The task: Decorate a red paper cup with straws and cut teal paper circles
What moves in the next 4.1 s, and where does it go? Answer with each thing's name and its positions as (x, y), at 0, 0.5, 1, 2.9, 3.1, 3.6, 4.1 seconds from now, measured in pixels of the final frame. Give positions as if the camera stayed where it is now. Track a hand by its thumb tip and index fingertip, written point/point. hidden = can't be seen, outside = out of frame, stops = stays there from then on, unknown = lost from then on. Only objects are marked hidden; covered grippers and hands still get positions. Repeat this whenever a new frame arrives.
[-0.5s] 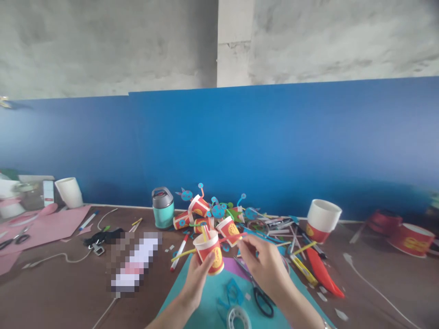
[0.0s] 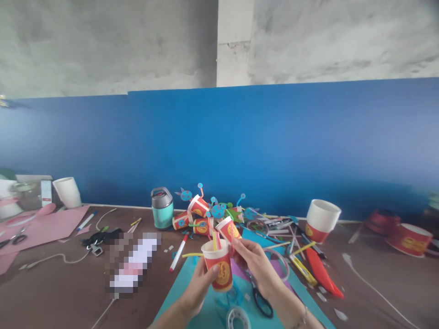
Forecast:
red paper cup with yellow and pink straws: (219, 265) (222, 268) (231, 256) (241, 281) (238, 281) (236, 277) (234, 268)
left hand: (219, 264)/(224, 250) (224, 273)/(226, 252) (202, 240)/(211, 236) (239, 237)/(241, 242) (240, 240)/(241, 244) (239, 238)/(240, 245) (232, 231)/(233, 237)
right hand: (231, 238)/(234, 257) (232, 237)/(232, 250) (242, 230)/(244, 246) unknown

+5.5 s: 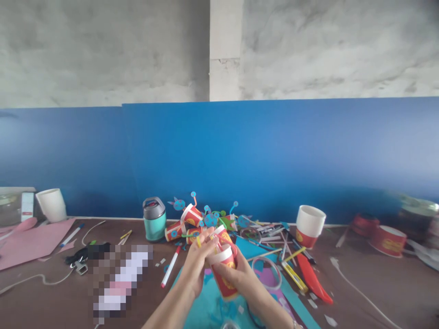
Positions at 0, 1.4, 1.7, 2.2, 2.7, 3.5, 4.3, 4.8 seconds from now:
red paper cup with yellow and pink straws: (224, 271) (221, 262) (213, 267) (214, 263) (212, 267) (196, 260) stops
small teal-blue paper piece: (252, 248) (252, 248) (252, 248) (252, 248) (252, 248) (243, 250) (260, 230) (243, 303)
red cup figure with teal animal face: (222, 235) (222, 235) (222, 235) (222, 235) (222, 235) (222, 235) (222, 235) (224, 248)
left hand: (219, 236)/(215, 228) (222, 259)/(215, 240) (224, 272)/(207, 240) (195, 249)/(203, 237) (209, 251)/(209, 256) (200, 250)/(178, 235) (184, 242)/(161, 231) (181, 245)/(159, 233)
right hand: (215, 259)/(216, 245) (218, 266)/(224, 241) (217, 279)/(218, 242) (217, 274)/(220, 242) (211, 280)/(217, 241) (250, 244)/(246, 239) (267, 224)/(267, 228) (230, 256)/(227, 237)

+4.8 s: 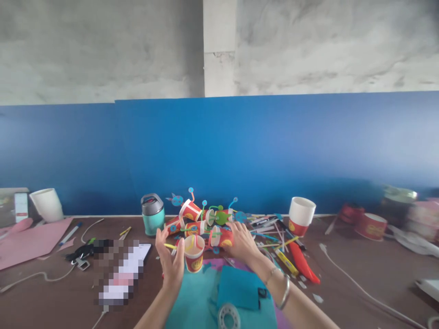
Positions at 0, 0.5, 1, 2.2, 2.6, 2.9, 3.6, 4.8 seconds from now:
red cup figure with teal animal face: (221, 238) (216, 225) (213, 217) stops
clear tape roll with white core: (229, 317) (229, 317) (229, 317) (227, 311) (217, 288) (210, 272) (213, 285) (215, 300)
left hand: (180, 238)/(158, 228) (182, 240)/(159, 229) (183, 243)/(163, 230) outside/(234, 285) (214, 305)/(216, 259) (208, 266)/(213, 261) (210, 265)/(209, 284) (211, 320)/(216, 294)

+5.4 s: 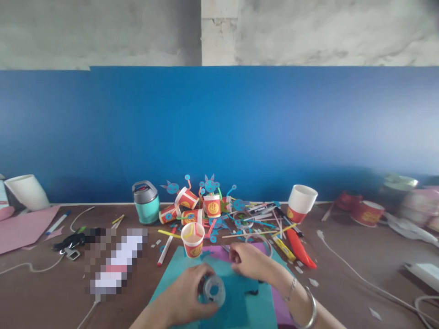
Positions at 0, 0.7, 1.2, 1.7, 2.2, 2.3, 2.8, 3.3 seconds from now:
white marker with red ends: (166, 248) (166, 248) (167, 244) (156, 240) (240, 260) (244, 253) (237, 247) (237, 251)
left hand: (213, 309)/(216, 287) (211, 308)/(215, 276) (165, 248)/(162, 251) (152, 250)/(149, 252) (226, 283)/(229, 278) (206, 265)/(209, 259) (219, 323)/(215, 281) (212, 310)/(213, 280)
right hand: (236, 266)/(231, 260) (241, 251)/(237, 249) (240, 248)/(237, 248) (221, 240)/(212, 261) (233, 227)/(233, 229) (236, 222)/(233, 224) (230, 224)/(228, 236) (236, 238)/(231, 231)

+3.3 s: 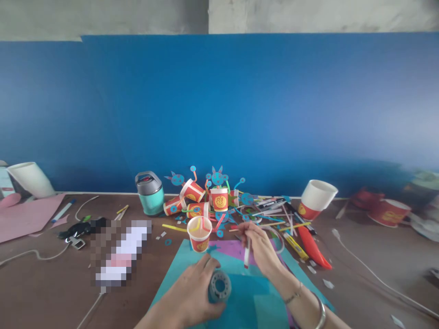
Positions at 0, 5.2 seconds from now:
white marker with red ends: (248, 249) (213, 249)
left hand: (220, 306)/(221, 275) (221, 327)/(236, 291)
right hand: (245, 234)/(240, 226) (213, 257)/(216, 269)

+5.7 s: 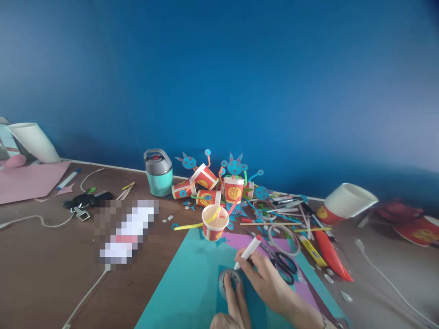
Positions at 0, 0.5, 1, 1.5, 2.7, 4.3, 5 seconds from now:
white marker with red ends: (248, 252) (266, 277) (279, 293) (249, 289) (206, 321) (204, 310) outside
left hand: (228, 319)/(238, 285) (226, 309)/(235, 278) unknown
right hand: (239, 255)/(235, 264) (249, 273)/(245, 279) (261, 286)/(252, 274) (247, 302)/(230, 273) (211, 313)/(202, 318) (211, 311)/(202, 305) outside

